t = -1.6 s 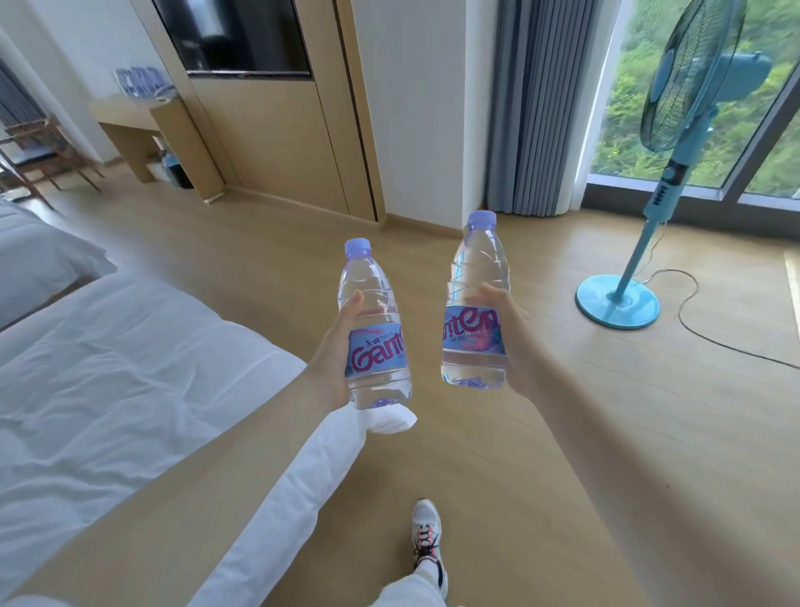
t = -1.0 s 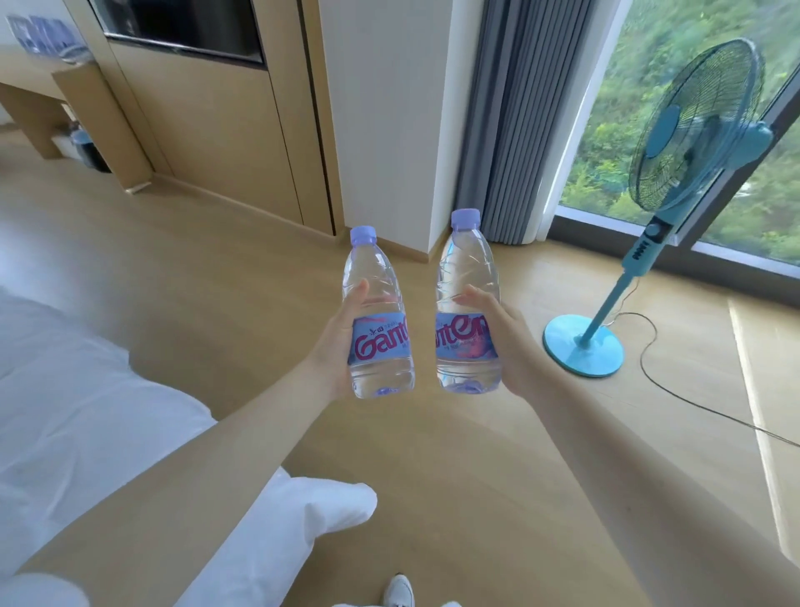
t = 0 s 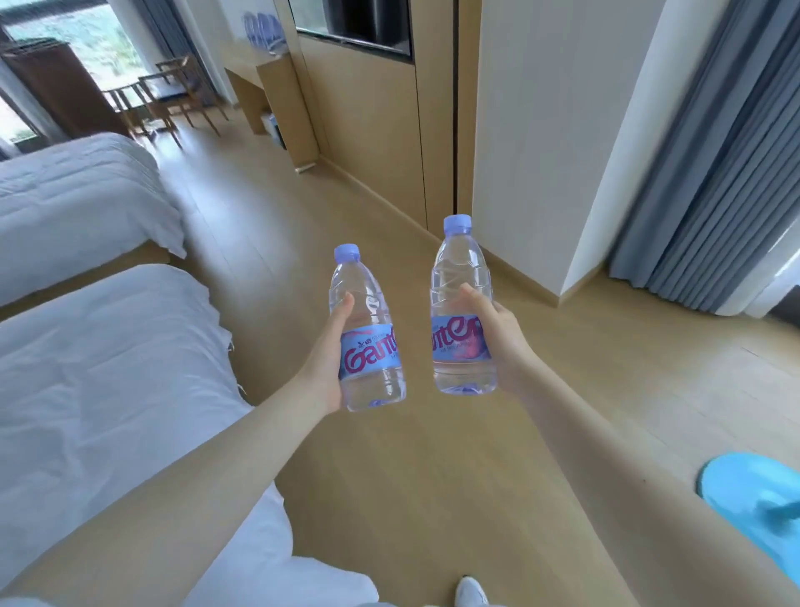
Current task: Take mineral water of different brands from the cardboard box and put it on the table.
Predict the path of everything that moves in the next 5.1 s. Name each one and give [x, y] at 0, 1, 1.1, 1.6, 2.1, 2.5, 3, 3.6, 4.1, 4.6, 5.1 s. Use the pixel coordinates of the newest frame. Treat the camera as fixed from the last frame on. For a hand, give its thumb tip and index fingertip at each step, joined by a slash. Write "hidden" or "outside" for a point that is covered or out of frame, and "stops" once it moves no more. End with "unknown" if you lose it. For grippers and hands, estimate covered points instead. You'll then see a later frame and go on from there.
Ganten water bottle with purple cap: [364, 332] [316, 198] [307, 195] [256, 174] [261, 149] [262, 137] [241, 112] [212, 106] [205, 87] [213, 77] [212, 76]
Ganten water bottle with purple cap: [461, 310] [370, 174] [359, 170] [298, 150] [292, 123] [294, 119] [271, 100] [240, 94] [231, 77] [237, 70] [234, 69]
left hand: [357, 294]/[388, 328] [308, 176]/[331, 198] [299, 173]/[322, 194] [250, 157]/[267, 172] [252, 134]/[270, 150] [256, 122]/[270, 137] [236, 102]/[251, 112] [204, 94]/[223, 107] [198, 78]/[216, 87] [208, 67]/[222, 79] [207, 67]/[220, 78]
right hand: [454, 286]/[445, 300] [363, 156]/[362, 176] [351, 151]/[351, 175] [291, 136]/[291, 157] [285, 114]/[286, 126] [285, 105]/[289, 125] [264, 87]/[267, 106] [232, 83]/[236, 100] [224, 67]/[227, 83] [231, 60]/[235, 75] [229, 60]/[232, 72]

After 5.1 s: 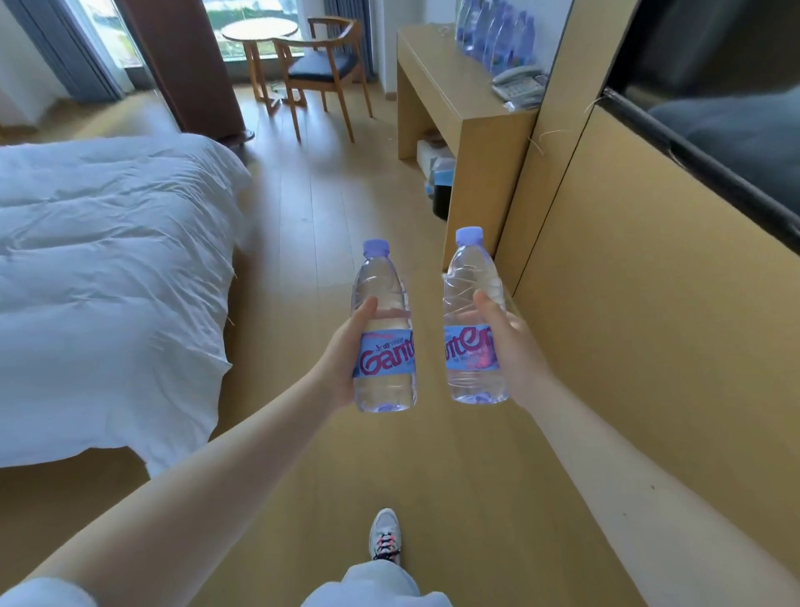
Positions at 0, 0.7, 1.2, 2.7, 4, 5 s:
Ganten water bottle with purple cap: [382, 330] [322, 219] [315, 148] [269, 63] [359, 16] outside
Ganten water bottle with purple cap: [474, 320] [390, 206] [369, 134] [306, 59] [385, 10] outside
left hand: [380, 305]/[407, 328] [314, 197]/[343, 220] [309, 125]/[334, 149] [264, 47]/[282, 66] [360, 4]/[366, 19] outside
right hand: [472, 294]/[455, 315] [384, 182]/[379, 206] [365, 109]/[360, 138] [298, 45]/[306, 63] outside/[382, 14] outside

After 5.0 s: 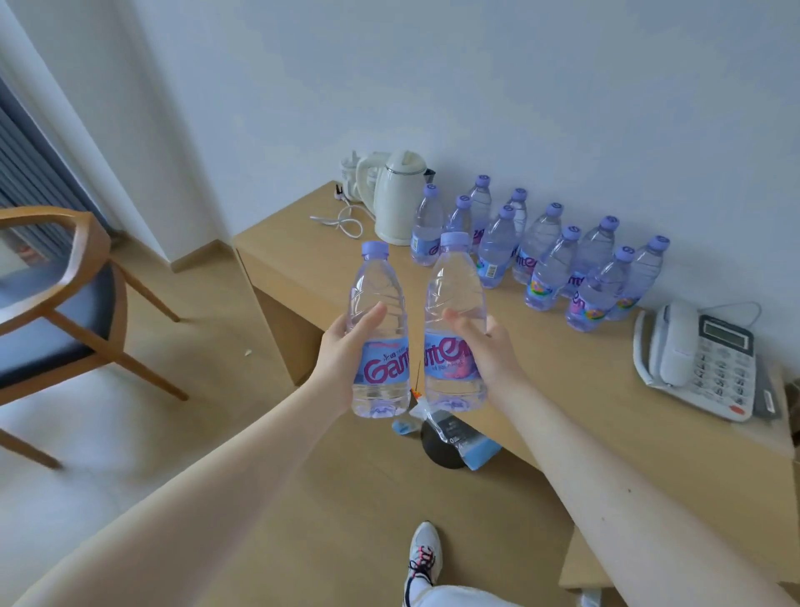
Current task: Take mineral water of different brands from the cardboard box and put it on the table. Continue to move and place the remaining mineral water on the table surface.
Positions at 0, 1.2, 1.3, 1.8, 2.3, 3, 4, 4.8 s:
Ganten water bottle with purple cap: [379, 334] [542, 222] [548, 231] [575, 270] [589, 286] [588, 288] [575, 297] hidden
Ganten water bottle with purple cap: [455, 328] [586, 281] [590, 288] [611, 326] [616, 347] [612, 345] [610, 335] [610, 335]
left hand: [389, 309]/[382, 313] [560, 219]/[536, 230] [560, 238]/[546, 236] [580, 293]/[561, 272] [587, 316]/[569, 291] [583, 317]/[566, 293] [588, 408]/[590, 390] outside
right hand: [440, 314]/[453, 318] [567, 254]/[595, 255] [573, 256]/[602, 260] [598, 296]/[630, 297] [603, 324]/[639, 319] [605, 330]/[638, 320] [663, 458]/[712, 466] outside

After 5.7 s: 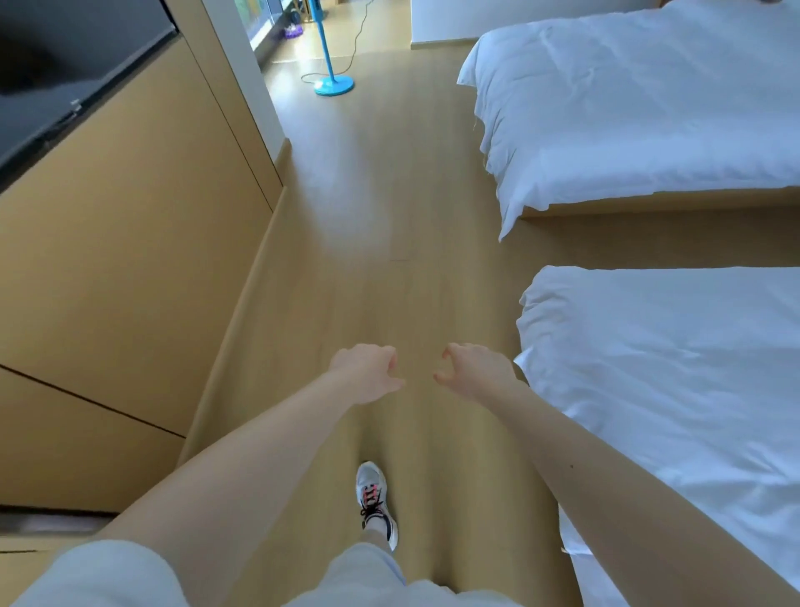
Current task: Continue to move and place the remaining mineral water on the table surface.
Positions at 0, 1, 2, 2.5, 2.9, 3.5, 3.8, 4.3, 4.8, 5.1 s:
left hand: [403, 373]/[390, 363] [362, 198]/[358, 200] [370, 96]/[365, 100] [365, 65]/[363, 70] [363, 59]/[362, 62] [384, 27]/[382, 29] [392, 22]/[390, 25] outside outside outside
right hand: [433, 370]/[447, 355] [380, 196]/[394, 194] [381, 91]/[390, 93] [374, 64]/[383, 66] [374, 55]/[382, 55] [400, 23]/[405, 23] [407, 20]/[412, 21] outside outside outside

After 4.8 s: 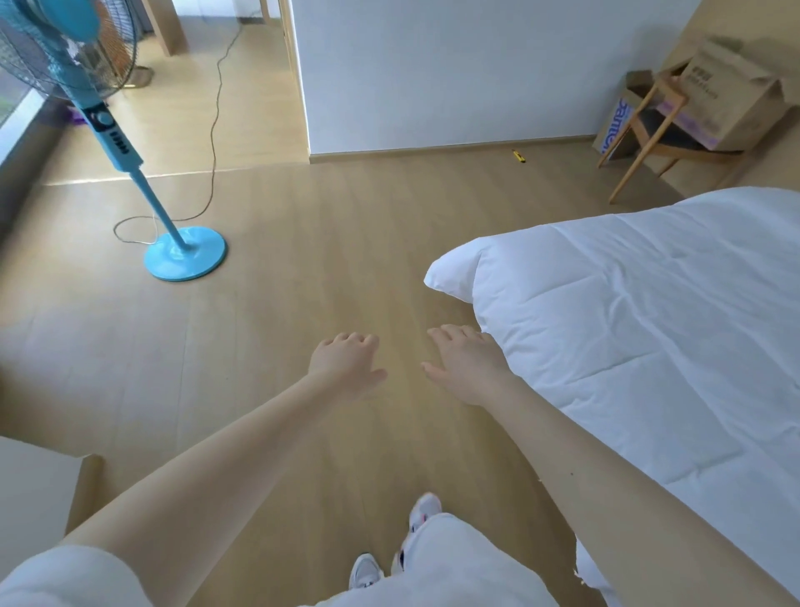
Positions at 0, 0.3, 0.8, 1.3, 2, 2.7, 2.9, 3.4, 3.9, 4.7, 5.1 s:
left hand: [385, 363]/[375, 339] [350, 313]/[337, 297] [382, 203]/[372, 195] [438, 180]/[435, 175] [415, 106]/[414, 103] [438, 66]/[438, 66] [458, 67]/[459, 67] [506, 66]/[510, 68] [527, 55]/[530, 58] [593, 52]/[594, 54] [617, 53]/[618, 56]
right hand: [422, 358]/[430, 326] [385, 300]/[391, 280] [405, 206]/[409, 198] [460, 185]/[467, 184] [429, 113]/[439, 114] [450, 73]/[460, 78] [468, 72]/[478, 76] [513, 72]/[524, 78] [536, 57]/[546, 64] [601, 55]/[607, 62] [625, 57]/[632, 63]

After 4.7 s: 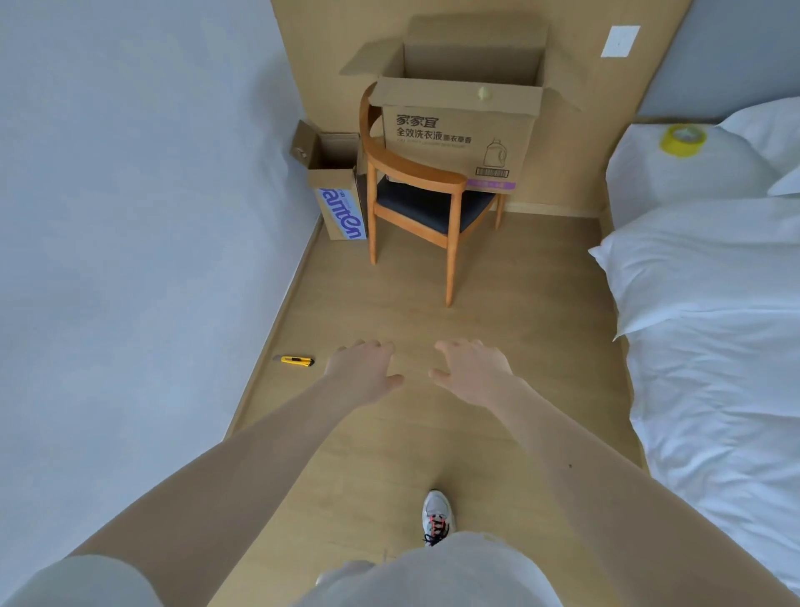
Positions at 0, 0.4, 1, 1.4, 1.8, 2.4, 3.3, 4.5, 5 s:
clear water bottle with red-white label: hidden hidden hidden hidden hidden [440, 142] [440, 142] [435, 146] [446, 126]
clear water bottle with red-white label: hidden hidden hidden hidden hidden [462, 116] [462, 116] [463, 140] [478, 105]
left hand: [402, 372]/[390, 351] [423, 301]/[412, 288] [412, 178]/[407, 173] [415, 140]/[412, 136] [437, 83]/[431, 82] [452, 51]/[443, 53] [438, 92]/[437, 90] [427, 134]/[437, 133] [437, 119]/[445, 114]
right hand: [430, 367]/[439, 345] [450, 299]/[458, 283] [435, 188]/[446, 182] [433, 146]/[444, 142] [452, 81]/[458, 77] [468, 51]/[472, 51] [463, 88]/[474, 88] [454, 139]/[472, 136] [470, 105]/[489, 102]

